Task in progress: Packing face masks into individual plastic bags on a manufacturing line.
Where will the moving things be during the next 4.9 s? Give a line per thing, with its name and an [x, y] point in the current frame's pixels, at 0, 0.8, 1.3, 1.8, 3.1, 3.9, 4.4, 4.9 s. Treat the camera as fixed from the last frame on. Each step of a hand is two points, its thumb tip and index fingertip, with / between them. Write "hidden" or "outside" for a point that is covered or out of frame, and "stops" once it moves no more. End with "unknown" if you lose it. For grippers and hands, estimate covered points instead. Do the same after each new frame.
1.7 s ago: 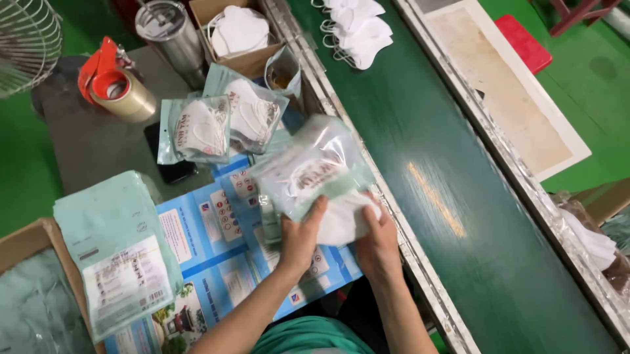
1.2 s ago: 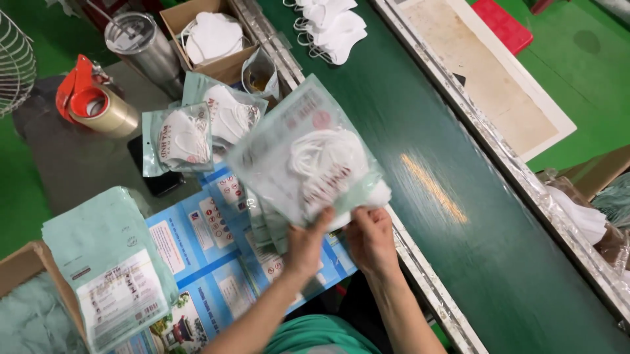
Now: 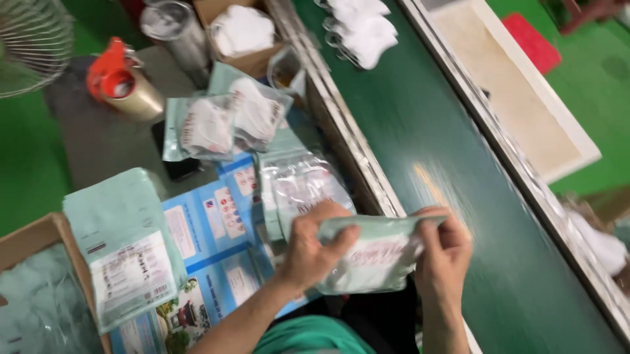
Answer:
green plastic mask bag: hidden hidden [308, 198] [308, 198] [302, 231] [339, 202] [349, 183] [397, 245]
stack of white masks: [362, 31] [342, 28] [474, 222] [478, 227] [363, 275] [358, 261] [367, 205] [374, 220]
left hand: [352, 227]/[345, 239] [309, 128]/[283, 81] [451, 230]/[465, 185] [440, 235]/[453, 184] [305, 261]/[313, 247] [341, 254]/[332, 244] [361, 237]/[359, 224] [384, 246]/[388, 228]
right hand: [414, 224]/[413, 218] [354, 52]/[349, 49] [459, 253]/[516, 205] [460, 246]/[497, 212] [384, 261]/[378, 247] [377, 239]/[383, 236] [384, 237]/[378, 233] [385, 262]/[389, 252]

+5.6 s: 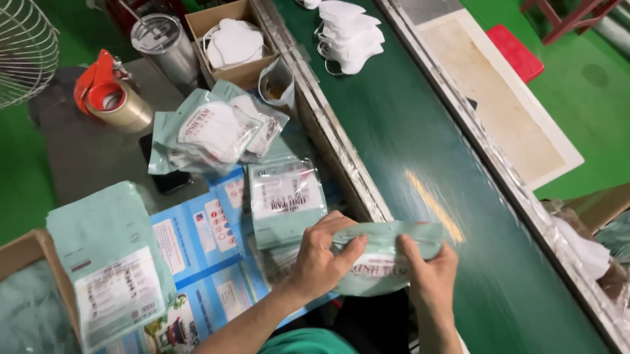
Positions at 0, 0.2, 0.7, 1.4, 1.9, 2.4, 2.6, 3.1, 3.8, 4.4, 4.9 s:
green plastic mask bag: [382, 258] [385, 219] [430, 252] [516, 315] stops
green plastic mask bag: [287, 202] [287, 202] [287, 202] [287, 202] [281, 201] [280, 193] [291, 198] [305, 189] [350, 244] [370, 278] [490, 237]
stack of white masks: [379, 265] [367, 214] [411, 259] [499, 348] stops
stack of white masks: [349, 37] [349, 37] [333, 41] [415, 193] [422, 185] [307, 242] [309, 238] [330, 237] [347, 261] [366, 289] [404, 282]
left hand: [362, 235]/[361, 230] [362, 201]/[362, 212] [331, 124]/[301, 72] [398, 208]/[405, 166] [300, 225]/[300, 222] [292, 221]/[294, 214] [302, 225]/[302, 223] [318, 226]/[317, 217] [356, 259]/[356, 235] [350, 245]/[344, 251] [332, 200]/[325, 173]
right hand: [404, 239]/[410, 228] [377, 152]/[400, 108] [349, 60]/[337, 47] [407, 213]/[448, 166] [438, 195]/[440, 182] [321, 226]/[321, 218] [327, 231]/[339, 225] [351, 228]/[357, 212] [370, 262]/[371, 243] [414, 246]/[411, 240] [403, 190]/[419, 132]

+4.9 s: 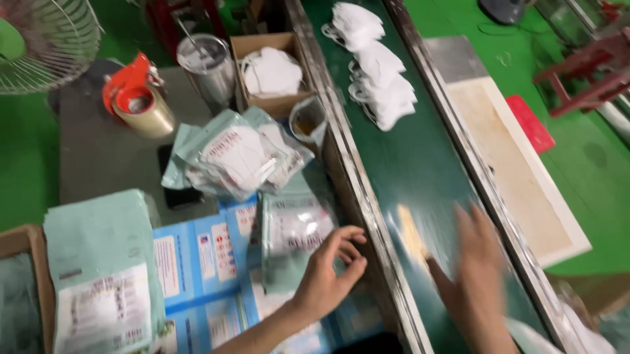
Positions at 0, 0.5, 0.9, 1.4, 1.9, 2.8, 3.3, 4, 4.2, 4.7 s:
green plastic mask bag: [527, 339] outside outside stops
green plastic mask bag: [297, 234] [297, 234] [297, 234] [297, 234] [302, 237] [369, 254] [376, 238] [398, 330] [406, 342] outside
stack of white masks: [382, 87] [369, 91] [481, 268] [451, 260] [398, 265] [361, 293] [384, 252] [391, 349] outside hidden
left hand: [363, 262]/[360, 232] [347, 182]/[338, 142] [445, 258]/[449, 222] [425, 279]/[437, 222] [304, 272]/[307, 268] [341, 298]/[329, 274] [379, 317]/[381, 301] [367, 296]/[366, 294] [378, 301]/[373, 295] outside/[444, 315]
right hand: [430, 260]/[459, 209] [384, 113]/[377, 101] [464, 288]/[514, 252] [440, 283]/[471, 254] [412, 271]/[412, 260] [386, 287]/[390, 277] [398, 294]/[394, 287] outside outside outside

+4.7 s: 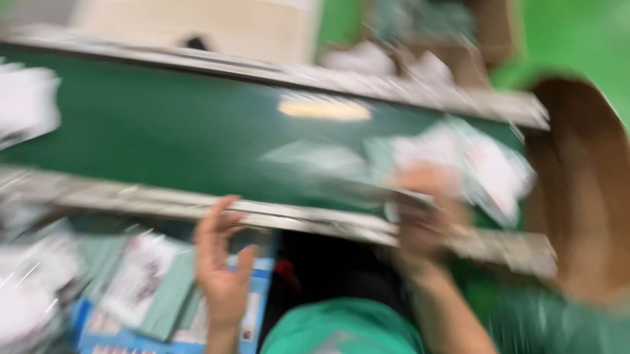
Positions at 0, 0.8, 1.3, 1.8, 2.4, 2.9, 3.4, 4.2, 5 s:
green plastic mask bag: [340, 172] [351, 164] [358, 159] [358, 159] [358, 159] hidden hidden hidden hidden
green plastic mask bag: [146, 283] [146, 283] [146, 283] [146, 283] [129, 282] [132, 275] [142, 245] [214, 235] [329, 195]
stack of white masks: [26, 103] [18, 104] [260, 160] [265, 154] [204, 279] [215, 268] [201, 245] [226, 246] hidden
left hand: [250, 240]/[222, 204] [93, 236]/[17, 235] [261, 184]/[214, 149] [253, 199]/[201, 169] [173, 297]/[167, 295] [176, 301]/[171, 303] [175, 269]/[171, 259] [163, 282]/[165, 276] [257, 240]/[241, 227]
right hand: [376, 189]/[384, 185] [59, 116]/[35, 116] [265, 179]/[258, 118] [275, 156]/[265, 136] [199, 267]/[198, 252] [196, 256]/[192, 243] [231, 241]/[230, 242] [239, 209]/[234, 193] [325, 195]/[322, 183]

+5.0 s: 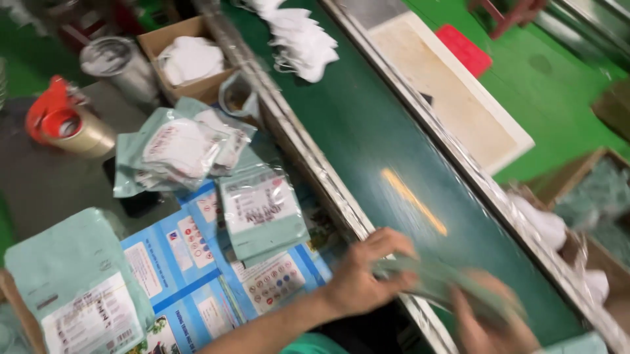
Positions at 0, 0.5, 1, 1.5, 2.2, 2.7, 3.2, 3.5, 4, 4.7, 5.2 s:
green plastic mask bag: [443, 285] [463, 290] [483, 295] [503, 299] [503, 299] [503, 299] hidden hidden hidden hidden hidden
green plastic mask bag: [262, 211] [262, 211] [262, 211] [262, 211] [261, 210] [260, 213] [275, 226] [264, 222] [296, 300] [306, 270] [484, 268]
stack of white masks: [302, 44] [294, 32] [368, 158] [408, 213] [366, 219] [286, 259] [281, 284] [291, 275] [309, 302] [307, 280] hidden
left hand: [406, 271]/[402, 251] [301, 192]/[290, 163] [341, 165]/[341, 142] [393, 237]/[397, 186] [271, 236]/[275, 233] [264, 240]/[266, 235] [273, 284]/[261, 264] [281, 291]/[280, 270] [281, 335]/[280, 320] [261, 265]/[256, 272] [353, 258]/[346, 222]
right hand: [446, 284]/[451, 273] [314, 87]/[297, 36] [372, 173]/[372, 137] [394, 228]/[431, 190] [384, 218]/[378, 218] [298, 244]/[303, 239] [303, 263]/[314, 247] [320, 291]/[316, 283] [332, 305]/[336, 287] [341, 237]/[339, 231] [418, 253]/[437, 227]

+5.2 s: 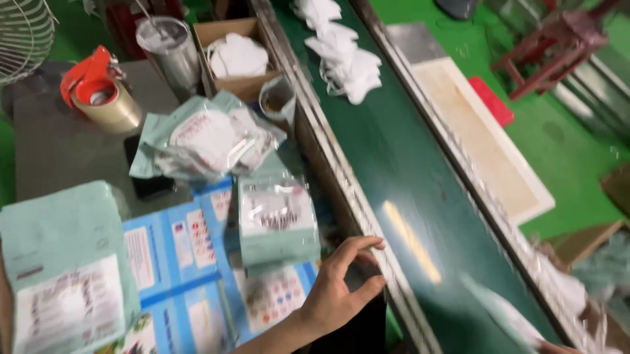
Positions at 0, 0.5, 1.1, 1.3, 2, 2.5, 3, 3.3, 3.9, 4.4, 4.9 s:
green plastic mask bag: [507, 317] outside outside stops
green plastic mask bag: [278, 221] [278, 221] [278, 221] [278, 221] [274, 216] [284, 207] [328, 206] [320, 180] [410, 263] [429, 283] [467, 318]
stack of white masks: [346, 64] [339, 45] [426, 232] [436, 241] [416, 248] [311, 258] [334, 249] [350, 228] [411, 259] [430, 291] hidden
left hand: [381, 281]/[379, 241] [328, 196]/[322, 167] [407, 243]/[411, 196] [404, 273]/[415, 206] [282, 250]/[290, 243] [292, 234]/[295, 230] [319, 241]/[308, 218] [339, 230]/[330, 211] [399, 249]/[407, 236] [386, 241]/[385, 237] [443, 292]/[447, 275]
right hand: [440, 288]/[464, 264] [345, 79]/[332, 48] [420, 253]/[446, 219] [417, 262]/[450, 228] [423, 256]/[429, 250] [323, 252]/[323, 245] [352, 239]/[366, 226] [365, 256]/[359, 240] [401, 277]/[410, 267] [463, 274]/[464, 271] [508, 337]/[513, 335]

